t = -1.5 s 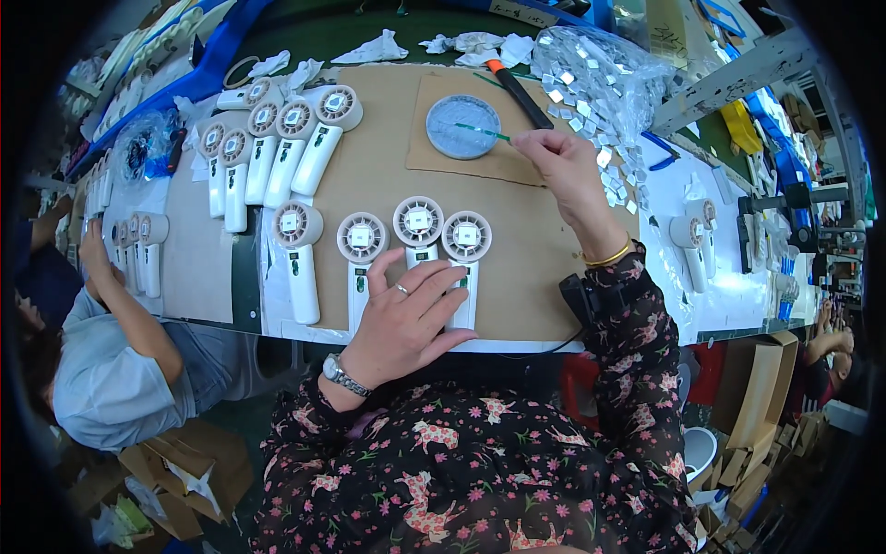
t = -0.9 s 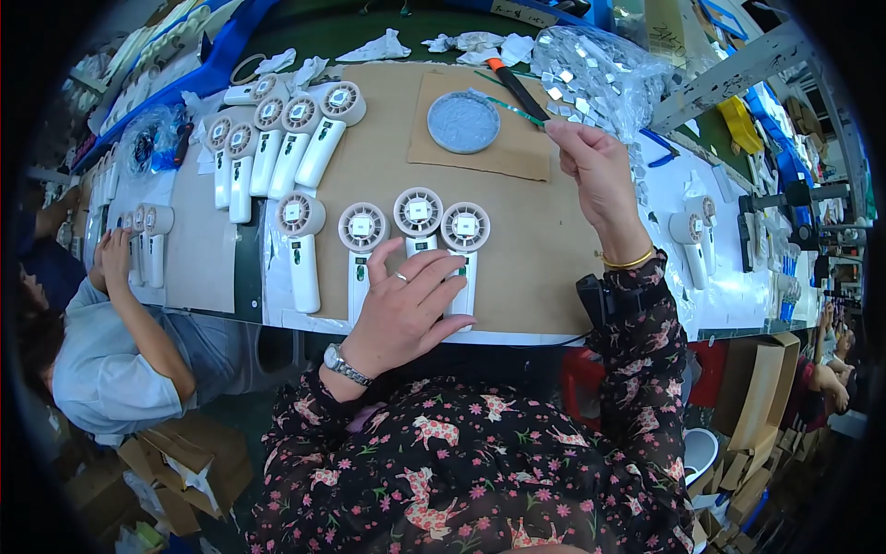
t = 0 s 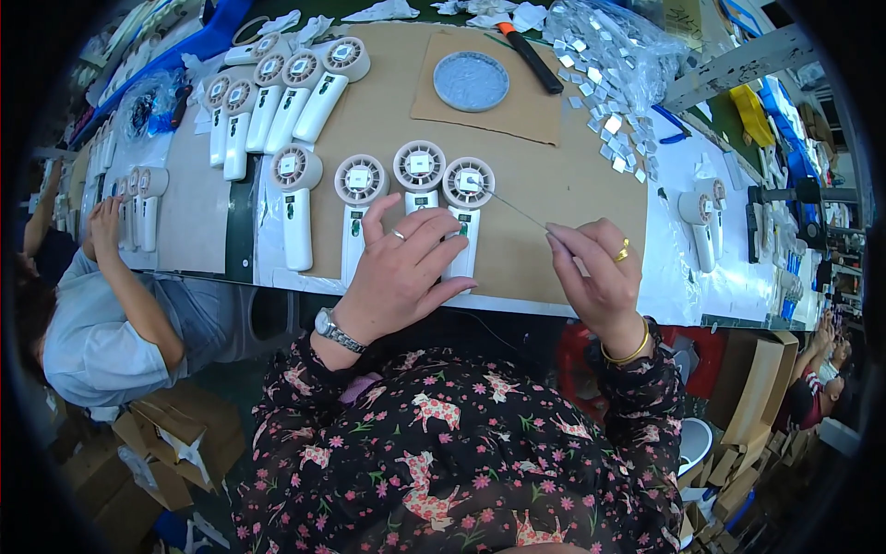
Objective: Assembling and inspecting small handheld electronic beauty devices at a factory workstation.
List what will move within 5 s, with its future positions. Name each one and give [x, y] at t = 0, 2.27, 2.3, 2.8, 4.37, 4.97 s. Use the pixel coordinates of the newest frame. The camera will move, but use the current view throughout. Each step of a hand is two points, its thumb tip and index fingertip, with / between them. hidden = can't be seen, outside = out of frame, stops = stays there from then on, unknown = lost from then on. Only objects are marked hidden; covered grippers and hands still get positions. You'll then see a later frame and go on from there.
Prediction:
thin green applicator stick: [519, 212] [530, 95] [530, 94] [520, 98] [492, 103] [480, 100]
left hand: [464, 284]/[463, 243] [459, 285]/[452, 245] [456, 285]/[450, 245] [443, 270]/[429, 239] unknown
right hand: [558, 238]/[556, 226] [558, 107]/[558, 109] [556, 104]/[557, 106] [545, 107]/[545, 111] [520, 106]/[516, 110] [510, 108]/[506, 112]

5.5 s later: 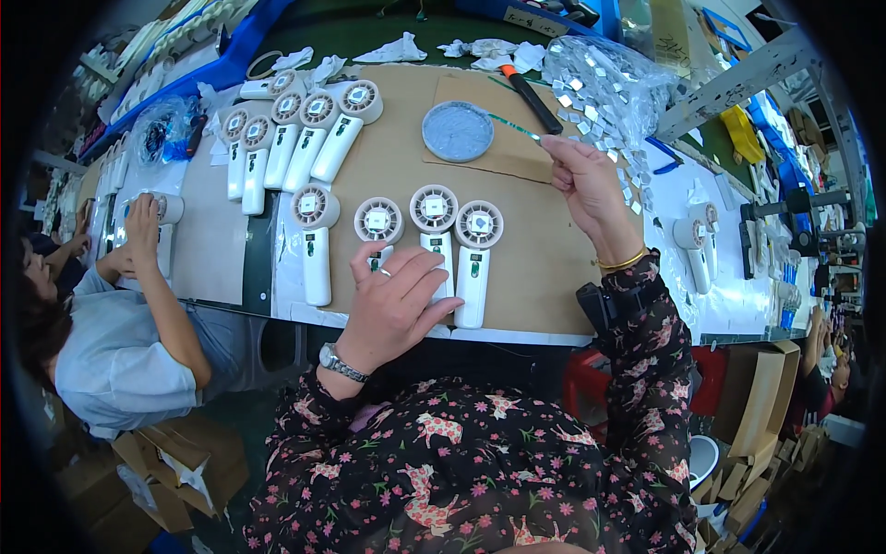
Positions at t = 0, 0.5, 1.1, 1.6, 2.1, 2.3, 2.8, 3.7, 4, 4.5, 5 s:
thin green applicator stick: [514, 126] [520, 153] [479, 220] [467, 233] [467, 242] [475, 233] [512, 169] [530, 127] [526, 130] [532, 135] [530, 135]
right hand: [547, 142]/[540, 143] [560, 168]/[550, 168] [518, 241]/[514, 229] [513, 280]/[491, 257] [513, 289]/[492, 266] [515, 271]/[504, 255] [542, 198]/[543, 189] [552, 144]/[553, 141] [546, 147]/[547, 141] [554, 144]/[556, 147] [554, 142]/[550, 148]

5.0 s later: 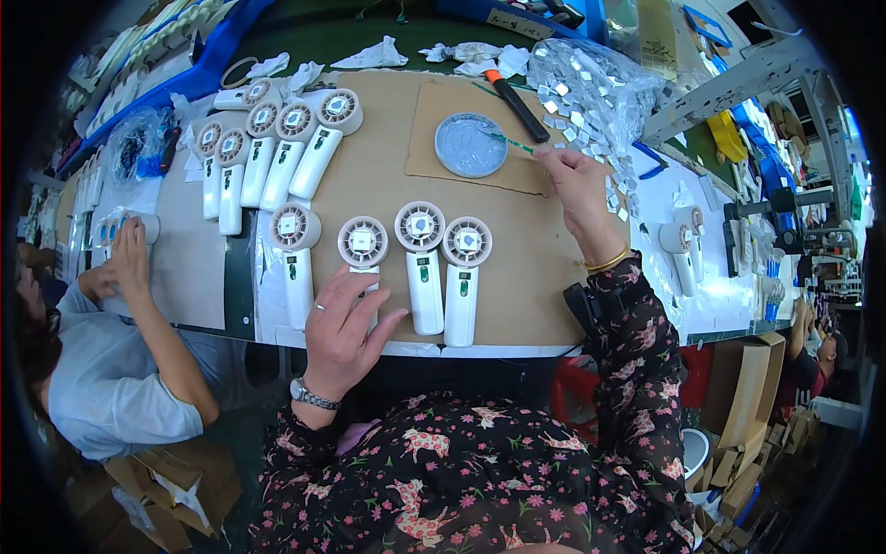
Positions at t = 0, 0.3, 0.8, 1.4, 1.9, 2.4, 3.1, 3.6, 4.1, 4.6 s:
thin green applicator stick: [514, 143] [508, 143] [523, 140] [485, 199] [399, 259] [399, 254] [407, 260] [405, 264] [415, 261] hidden
left hand: [396, 314]/[382, 293] [394, 313]/[384, 295] [397, 315]/[384, 295] [395, 313]/[383, 294] [389, 313]/[372, 297] [389, 310]/[374, 293] [398, 313]/[382, 295] [393, 312]/[379, 293] [396, 304]/[381, 288] [400, 282]/[384, 268]
right hand: [538, 149]/[534, 155] [534, 150]/[531, 155] [554, 158]/[546, 156] [523, 225]/[522, 204] [457, 287]/[431, 275] [463, 301]/[428, 280] [463, 295]/[437, 279] [462, 305]/[433, 287] [463, 286]/[443, 276] [478, 269]/[471, 259]

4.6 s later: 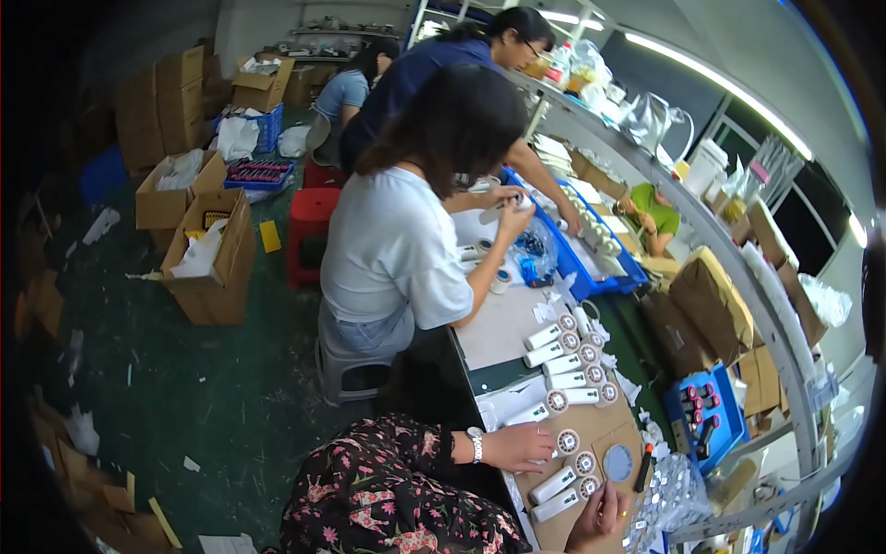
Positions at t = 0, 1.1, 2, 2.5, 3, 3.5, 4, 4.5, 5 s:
thin green applicator stick: hidden [643, 489] [626, 485] [618, 488] [614, 483] [619, 491] [614, 484] [633, 488] [619, 466]
left hand: [538, 471]/[543, 459] [531, 435]/[544, 422] [528, 452]/[541, 443] [528, 454]/[540, 445] unknown
right hand: [597, 492]/[605, 484] [641, 507]/[640, 508] [624, 498]/[625, 499] [621, 501]/[620, 503] [620, 499]/[616, 500] [624, 503]/[622, 505] [619, 499]/[614, 500] [633, 505]/[631, 503] unknown

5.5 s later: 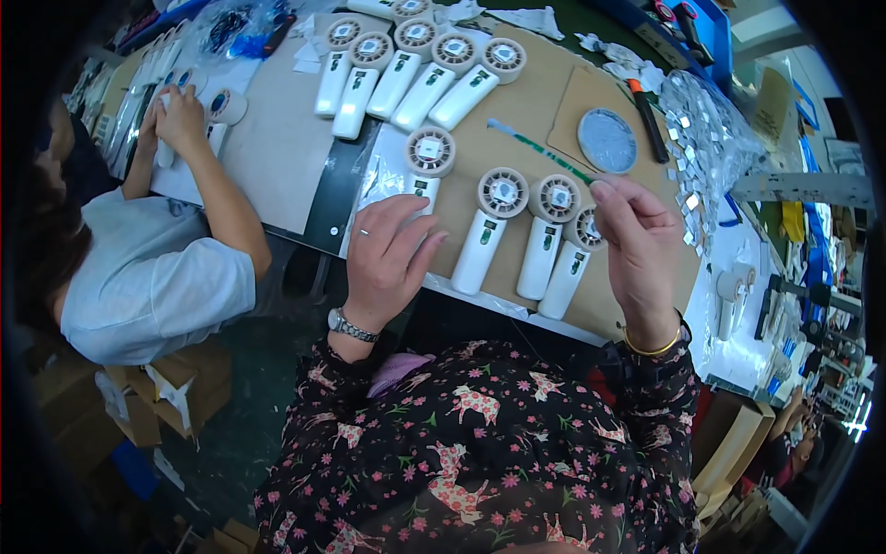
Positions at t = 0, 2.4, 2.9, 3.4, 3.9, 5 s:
thin green applicator stick: [545, 152] [464, 177] [618, 166] [624, 178] stops
white handheld fan device: [573, 262] [573, 262] [573, 262] [573, 262] [573, 262] [551, 252]
white handheld fan device: [545, 234] [545, 234] [545, 234] [545, 234] [545, 234] [521, 225]
white handheld fan device: [486, 229] [486, 229] [486, 229] [486, 229] [486, 229] [473, 211]
left hand: [433, 235]/[432, 219] [428, 238]/[427, 222] [426, 234]/[427, 220] [443, 247]/[433, 239] [485, 316]/[487, 246] [474, 288]/[496, 232]
right hand: [599, 189]/[590, 178] [515, 237]/[492, 199] [629, 206]/[629, 185] [643, 202]/[647, 179] [572, 300]/[587, 280] [499, 286]/[491, 242]

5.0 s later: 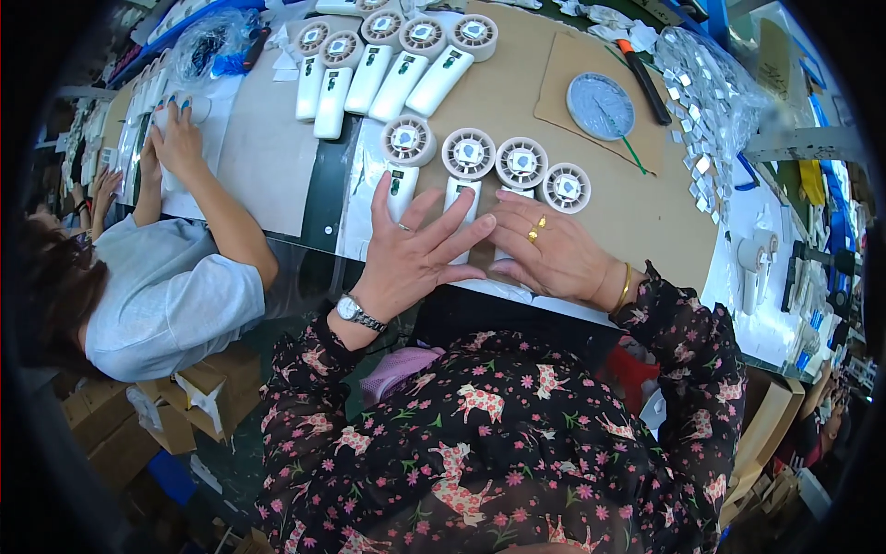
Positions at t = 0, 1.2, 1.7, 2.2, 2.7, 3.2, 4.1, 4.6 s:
white handheld fan device: [550, 229] [409, 169] stops
white handheld fan device: [514, 204] [375, 159] stops
white handheld fan device: [461, 194] [343, 150] [335, 166] stops
white handheld fan device: [400, 180] [308, 155] [300, 171] stops
white handheld fan device: [750, 274] [750, 274] [750, 274] [750, 274] [750, 274] [736, 255] [522, 237] [521, 227]
white handheld fan device: [764, 263] [764, 263] [764, 263] [764, 263] [764, 263] [753, 253] [562, 234] [559, 238]
left hand: [476, 272]/[490, 213] [361, 210]/[342, 171] [442, 240]/[431, 237] [483, 253]/[475, 251] [483, 269]/[482, 255] [490, 261]/[490, 252] [516, 222]/[498, 167] [517, 197]/[510, 134]
right hand: [499, 269]/[485, 223] [458, 261]/[450, 243] [620, 285]/[616, 291] [625, 287]/[614, 291] [719, 293]/[731, 291] [722, 259]/[738, 247] [521, 265]/[540, 233] [624, 192]/[633, 184]

